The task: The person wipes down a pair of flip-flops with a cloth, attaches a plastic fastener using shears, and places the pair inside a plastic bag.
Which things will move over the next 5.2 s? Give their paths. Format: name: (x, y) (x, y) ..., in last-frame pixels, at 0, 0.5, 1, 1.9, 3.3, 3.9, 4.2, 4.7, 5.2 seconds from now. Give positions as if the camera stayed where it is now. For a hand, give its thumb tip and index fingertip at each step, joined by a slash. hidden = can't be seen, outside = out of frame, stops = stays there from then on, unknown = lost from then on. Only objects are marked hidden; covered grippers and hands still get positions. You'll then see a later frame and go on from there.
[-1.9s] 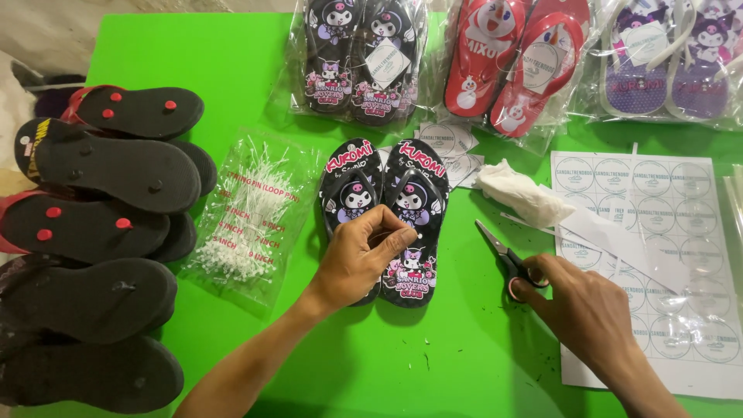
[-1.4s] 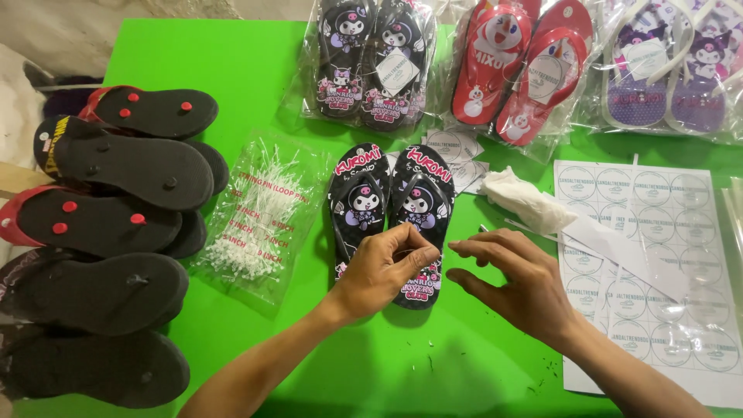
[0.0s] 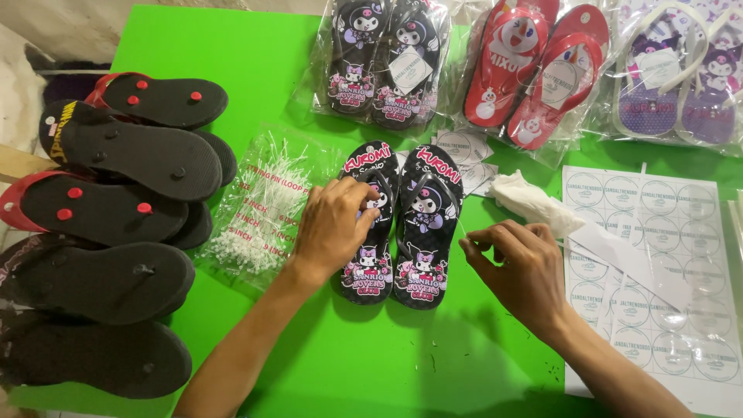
thin white plastic loop fastener: (463, 230) (440, 224) (413, 211) stops
left hand: (377, 210)/(375, 200) (381, 217)/(381, 202) (392, 202)/(388, 201) (404, 213)/(401, 211) (407, 214)/(408, 212) stops
right hand: (468, 240)/(470, 238) (449, 233)/(452, 231) (427, 217)/(427, 212) (419, 212)/(418, 211) (417, 214)/(418, 209) (414, 219)/(414, 215) (413, 219)/(411, 213) (418, 218)/(415, 209) (419, 217)/(416, 214)

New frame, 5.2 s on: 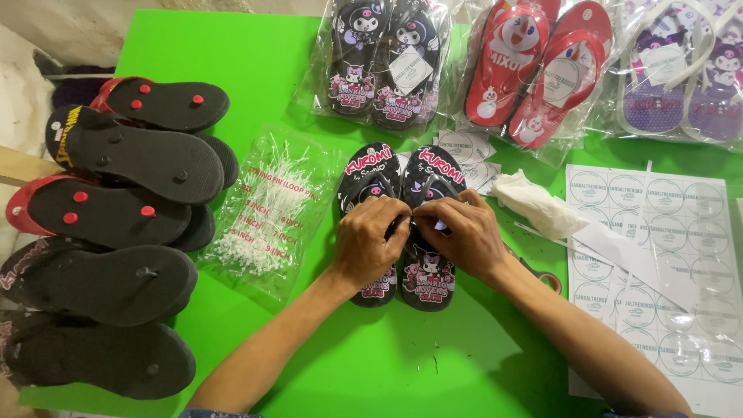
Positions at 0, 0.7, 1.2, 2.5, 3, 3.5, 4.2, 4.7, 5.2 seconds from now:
thin white plastic loop fastener: (412, 216) (414, 233) (414, 233) (414, 233) (414, 233) (414, 233) hidden hidden hidden
clear plastic bag with white header: hidden hidden outside outside outside (681, 287) (436, 308) (435, 297) (432, 281)
left hand: (407, 216)/(407, 218) (391, 201)/(392, 188) (405, 208)/(387, 172) (315, 189)/(298, 158) (313, 188)/(294, 159) (364, 232)/(383, 196) (428, 263)/(442, 254) (431, 246)/(446, 241) (467, 230)/(494, 184)
right hand: (420, 217)/(417, 215) (454, 204)/(447, 197) (538, 243)/(548, 193) (725, 266)/outside outside unknown

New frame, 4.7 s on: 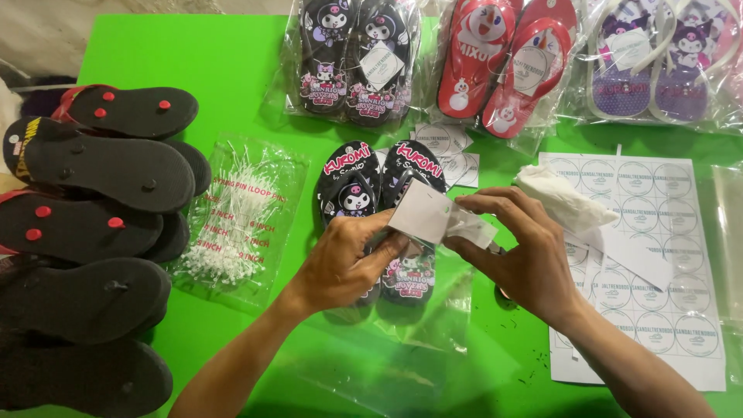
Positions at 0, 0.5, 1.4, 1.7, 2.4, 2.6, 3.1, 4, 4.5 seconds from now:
clear plastic bag with white header: (406, 290) (398, 275) (424, 188) (452, 163) (606, 140) (605, 145) (602, 165) (447, 78) (395, 75)
left hand: (405, 240)/(420, 234) (434, 222)/(458, 174) (420, 240)/(426, 231) (490, 320)/(488, 322) (518, 247)/(513, 226) (508, 244)/(531, 254) (536, 302)/(526, 317) (357, 125)/(350, 76) (408, 147)/(394, 127)
right hand: (448, 245)/(460, 200) (480, 236)/(476, 208) (411, 227)/(412, 192) (379, 163)/(468, 63) outside (705, 51)/outside outside (426, 209)/(430, 207) (487, 125)/(484, 158)

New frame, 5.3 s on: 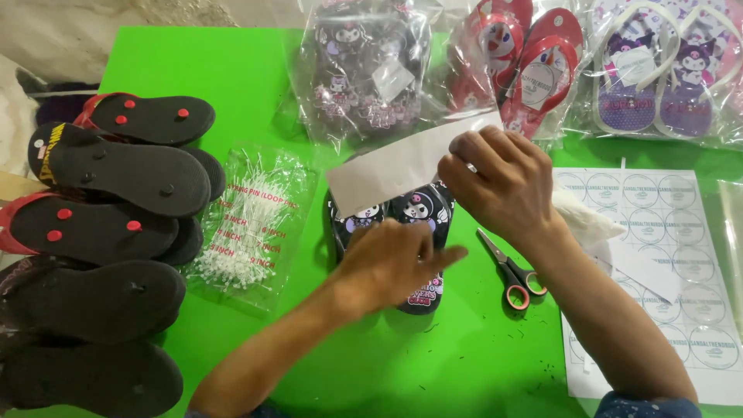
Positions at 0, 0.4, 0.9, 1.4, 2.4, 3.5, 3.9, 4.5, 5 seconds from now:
black Kuromi flip-flop: (358, 225) (358, 225) (358, 225) (358, 225) (427, 220) (445, 201) (428, 187) (445, 169) (416, 176)
black Kuromi flip-flop: (421, 228) (421, 228) (421, 228) (421, 228) (440, 307) (382, 252) (373, 244) (365, 230) (356, 232)
clear plastic bag with white header: (389, 104) (373, 116) (408, 151) (320, 111) (304, 109) (358, 161) (341, 145) (378, 165) (398, 205)
left hand: (465, 237)/(426, 257) (376, 167)/(377, 179) (473, 257)/(474, 255) (340, 172)/(349, 167) (319, 161)/(334, 147) (452, 238)/(446, 240) (456, 244)/(455, 243) (501, 281)/(484, 308) (500, 307)/(486, 325)
right hand: (442, 150)/(458, 178) (408, 188)/(421, 206) (370, 140)/(381, 85) (387, 219)/(378, 215) (448, 249)/(445, 241) (442, 241)/(457, 250) (436, 237)/(448, 250) (408, 224)/(398, 200) (384, 215)/(378, 199)

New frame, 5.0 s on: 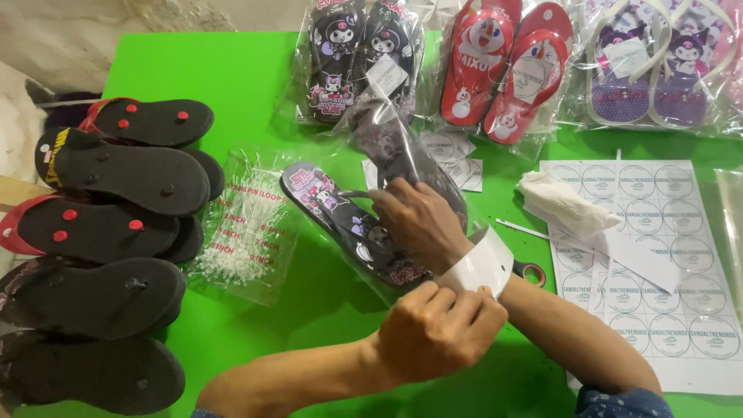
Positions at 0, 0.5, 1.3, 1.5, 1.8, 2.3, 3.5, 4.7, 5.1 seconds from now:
black Kuromi flip-flop: (406, 168) (420, 183) (410, 182) (412, 183) (412, 186) (415, 195) (413, 182) (409, 182) (411, 196)
black Kuromi flip-flop: (352, 226) (366, 233) (360, 230) (362, 229) (361, 228) (334, 220) stops
clear plastic bag with white header: (389, 197) (399, 216) (394, 215) (394, 213) (394, 214) (394, 218) (392, 208) (387, 209) (387, 220)
left hand: (491, 294)/(478, 313) (382, 244)/(354, 194) (365, 226)/(349, 187) (363, 225)/(349, 186) (362, 225)/(352, 186) (421, 307)/(441, 276) (431, 321)/(455, 292) (412, 315)/(448, 295) (411, 329)/(437, 303)
right hand: (379, 210)/(373, 194) (420, 260)/(421, 211) (436, 251)/(426, 200) (442, 254)/(429, 202) (447, 255)/(423, 213) (434, 272)/(435, 235) (415, 289)/(397, 260) (415, 291)/(396, 259) (438, 290)/(424, 258)

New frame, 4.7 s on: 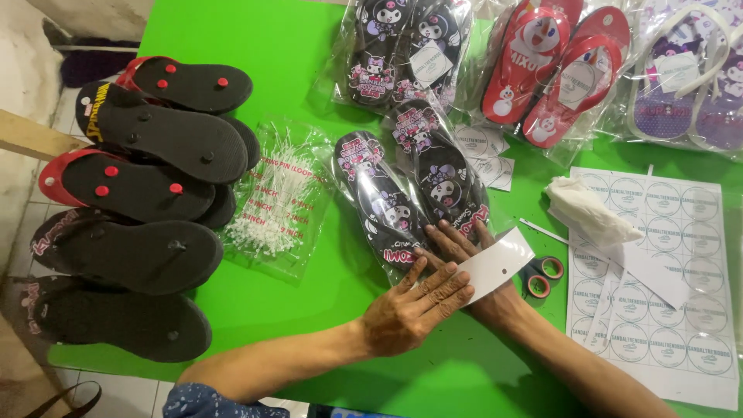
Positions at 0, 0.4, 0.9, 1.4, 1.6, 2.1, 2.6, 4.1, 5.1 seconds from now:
black Kuromi flip-flop: (439, 175) (441, 189) (426, 180) (420, 174) stops
clear plastic bag with white header: (416, 200) (415, 211) (404, 206) (396, 198) (399, 198) (399, 195) (398, 194) (402, 197) (407, 193)
small white paper label: hidden hidden hidden hidden hidden (464, 148) (458, 146) (368, 201) (367, 187)
left hand: (432, 304)/(469, 289) (430, 317)/(459, 296) (428, 323)/(458, 301) (439, 324)/(458, 291) (432, 317)/(450, 281) (434, 296)/(449, 266) (441, 287)/(452, 259) (483, 271)/(473, 283) (480, 274)/(475, 287)
right hand: (432, 281)/(419, 249) (456, 283)/(447, 251) (449, 287)/(436, 255) (446, 330)/(446, 316) (485, 297)/(474, 280) (459, 168)/(457, 135) (463, 153)/(470, 151) (411, 244)/(378, 223) (379, 242)/(372, 204)

